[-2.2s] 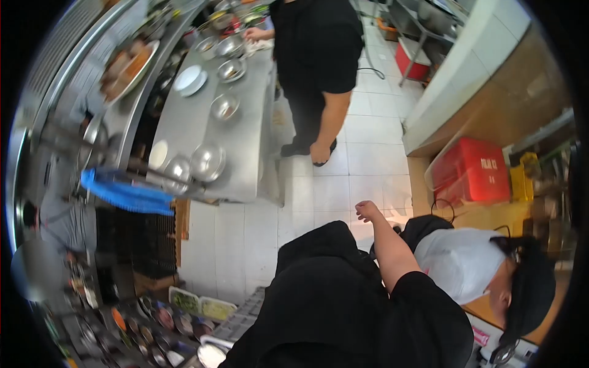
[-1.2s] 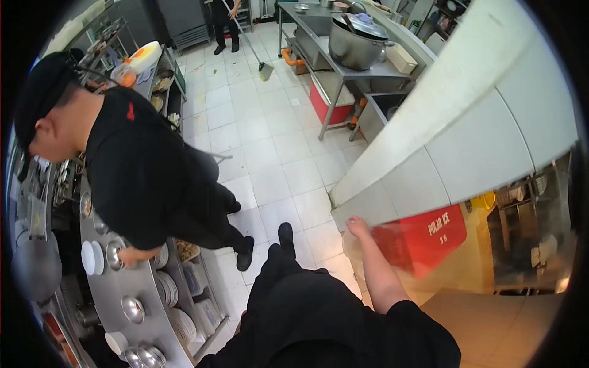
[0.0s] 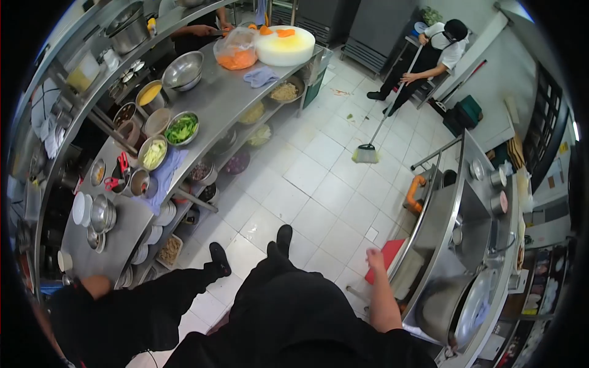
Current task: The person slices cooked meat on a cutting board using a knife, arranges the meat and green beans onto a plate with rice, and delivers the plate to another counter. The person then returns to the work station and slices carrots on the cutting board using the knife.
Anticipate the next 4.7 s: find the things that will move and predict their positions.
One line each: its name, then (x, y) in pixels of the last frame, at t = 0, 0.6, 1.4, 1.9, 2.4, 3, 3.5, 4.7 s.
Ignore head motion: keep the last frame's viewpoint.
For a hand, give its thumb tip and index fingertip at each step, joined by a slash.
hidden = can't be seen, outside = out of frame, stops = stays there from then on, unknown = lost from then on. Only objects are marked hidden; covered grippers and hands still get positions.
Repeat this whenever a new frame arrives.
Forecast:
blue-purple cloth: (260, 76) (260, 76) (264, 71) (271, 69) (254, 83) (302, 61) (253, 76) (256, 62)
left hand: (234, 293)/(233, 295) (275, 129)/(274, 127) (264, 79)/(264, 70) (272, 78)/(270, 71) (250, 86)/(241, 80) (299, 74)/(296, 64) (254, 89)/(249, 81) (290, 33)/(282, 27)
right hand: (365, 249)/(366, 250) (362, 241)/(362, 243) (363, 108)/(360, 107) (332, 59)/(328, 59) (328, 52)/(322, 54) (341, 53)/(338, 54) (311, 36)/(309, 36) (330, 36)/(326, 34)

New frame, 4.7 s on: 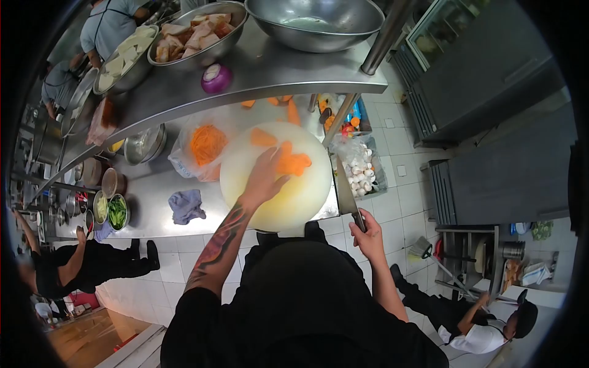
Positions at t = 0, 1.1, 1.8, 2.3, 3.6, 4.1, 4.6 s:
black-handled chef's knife: (347, 195) (343, 194) (341, 198) (341, 202) (342, 203) (338, 201) (316, 196)
bunch of carrot slices: (292, 161) (290, 164) (295, 163) (300, 164) (299, 162) (298, 168) (288, 197)
left hand: (286, 174)/(282, 151) (274, 160)/(272, 155) (291, 167)/(288, 151) (303, 175)/(305, 159) (304, 169)/(301, 154) (305, 173)/(305, 164) (291, 198)/(292, 188)
right hand: (350, 222)/(356, 207) (344, 219)/(349, 205) (343, 224)/(349, 209) (345, 229)/(350, 215) (344, 229)/(349, 216) (342, 227)/(346, 213) (333, 215)/(333, 200)

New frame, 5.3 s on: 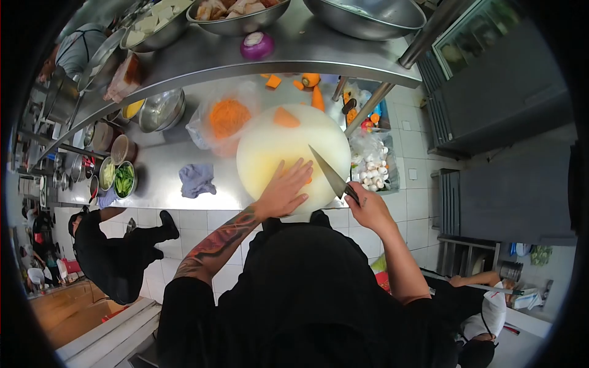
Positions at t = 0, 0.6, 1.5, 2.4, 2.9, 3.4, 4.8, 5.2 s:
black-handled chef's knife: (334, 178) (320, 186) (305, 175) (309, 182) (303, 178) (301, 178) (294, 179) (290, 179)
left hand: (302, 188)/(310, 167) (289, 184)/(303, 180) (290, 185)/(301, 181) (279, 188)/(296, 182) (281, 189)/(296, 183) (283, 188)/(295, 182) (278, 190)/(289, 185) (279, 190)/(289, 185)
right hand: (348, 196)/(349, 183) (339, 203)/(344, 199) (328, 193)/(335, 193) (326, 199)/(335, 198) (323, 194)/(331, 193) (320, 194)/(328, 193) (315, 195)/(323, 194) (310, 194)/(320, 193)

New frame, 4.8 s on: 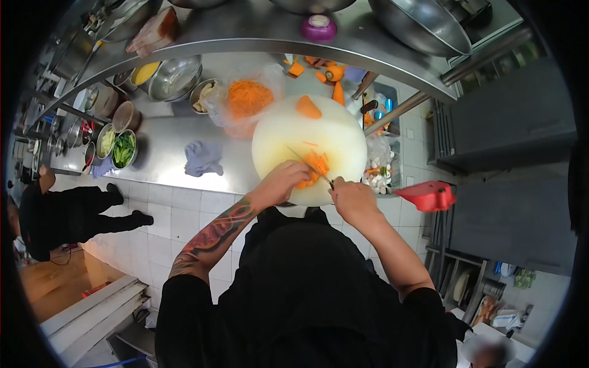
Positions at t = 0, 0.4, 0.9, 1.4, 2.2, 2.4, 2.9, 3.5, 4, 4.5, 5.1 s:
black-handled chef's knife: (314, 170) (310, 170) (308, 171) (309, 170) (308, 173) (308, 172) (304, 173) (299, 174) (295, 173) (293, 176) (293, 179)
left hand: (294, 179)/(307, 175) (295, 179)/(306, 176) (295, 180)/(304, 176) (296, 178)/(305, 175) (296, 179)/(301, 177) (295, 180)/(301, 177) (294, 181)/(297, 179) (292, 183)/(294, 179) (290, 183)/(293, 180) (287, 184)/(290, 181) (284, 186)/(287, 183)
right hand: (333, 189)/(341, 189) (329, 187)/(338, 188) (327, 187)/(335, 187) (327, 186)/(337, 183) (329, 189)/(337, 188) (327, 189)/(336, 189) (322, 189)/(332, 189) (319, 191)/(328, 191) (312, 189)/(321, 187) (313, 192)/(321, 192) (311, 195)/(321, 194)

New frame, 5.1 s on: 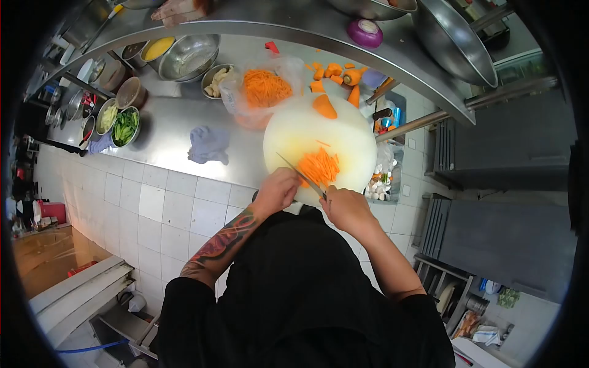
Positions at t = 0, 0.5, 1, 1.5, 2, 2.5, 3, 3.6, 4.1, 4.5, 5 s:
black-handled chef's knife: (305, 178) (304, 180) (311, 173) (329, 198) (366, 191) (331, 179) (295, 117) (357, 179) (343, 154) (338, 157) (336, 155)
bunch of carrot slices: (318, 167) (318, 167) (322, 166) (325, 165) (330, 168) (332, 164) (264, 88) stops
small steel bowl of pale mushroom pieces: (219, 81) (219, 81) (219, 81) (219, 81) (219, 81) (219, 81) (219, 81) (219, 81) (219, 81) (239, 70) (244, 52)
left hand: (293, 184)/(298, 182) (293, 186)/(295, 184) (295, 189)/(301, 182) (323, 205)/(333, 179) (330, 184)/(325, 143) (341, 165)/(341, 148) (275, 87)/(272, 77) (327, 172)/(336, 160) (211, 119)/(205, 114) (231, 76)/(229, 78) (208, 135)/(205, 125)
right hand: (322, 196)/(331, 196) (319, 198)/(329, 197) (327, 193)/(336, 193) (335, 215)/(346, 202) (373, 209)/(368, 211) (323, 195)/(321, 196) (298, 124)/(298, 131) (365, 200)/(360, 197) (347, 187)/(350, 166) (337, 207)/(349, 190) (253, 169)/(250, 156)

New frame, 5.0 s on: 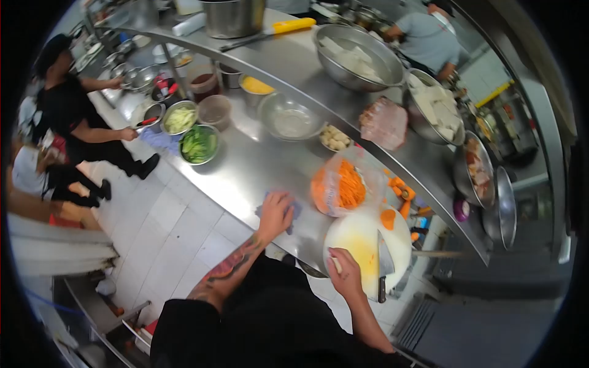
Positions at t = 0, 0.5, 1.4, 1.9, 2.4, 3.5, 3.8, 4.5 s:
blue-purple cloth: (279, 211) (274, 206) (285, 199) (275, 207) (272, 207) stops
wide steel mixing bowl: (292, 117) (292, 117) (292, 117) (292, 117) (292, 117) (276, 143) (283, 145) (272, 137)
left hand: (291, 206)/(293, 196) (199, 296)/(194, 289) (157, 277)/(152, 270) (183, 268)/(173, 259) (194, 292)/(187, 287) (149, 232)/(148, 229) (155, 249)/(155, 247) (120, 154)/(121, 152)
right hand: (332, 259)/(333, 248) (273, 220)/(276, 205) (264, 215)/(274, 200) (275, 224)/(276, 210) (272, 215)/(274, 205) (278, 167)/(275, 169) (281, 169)/(283, 171) (264, 164)/(271, 166)

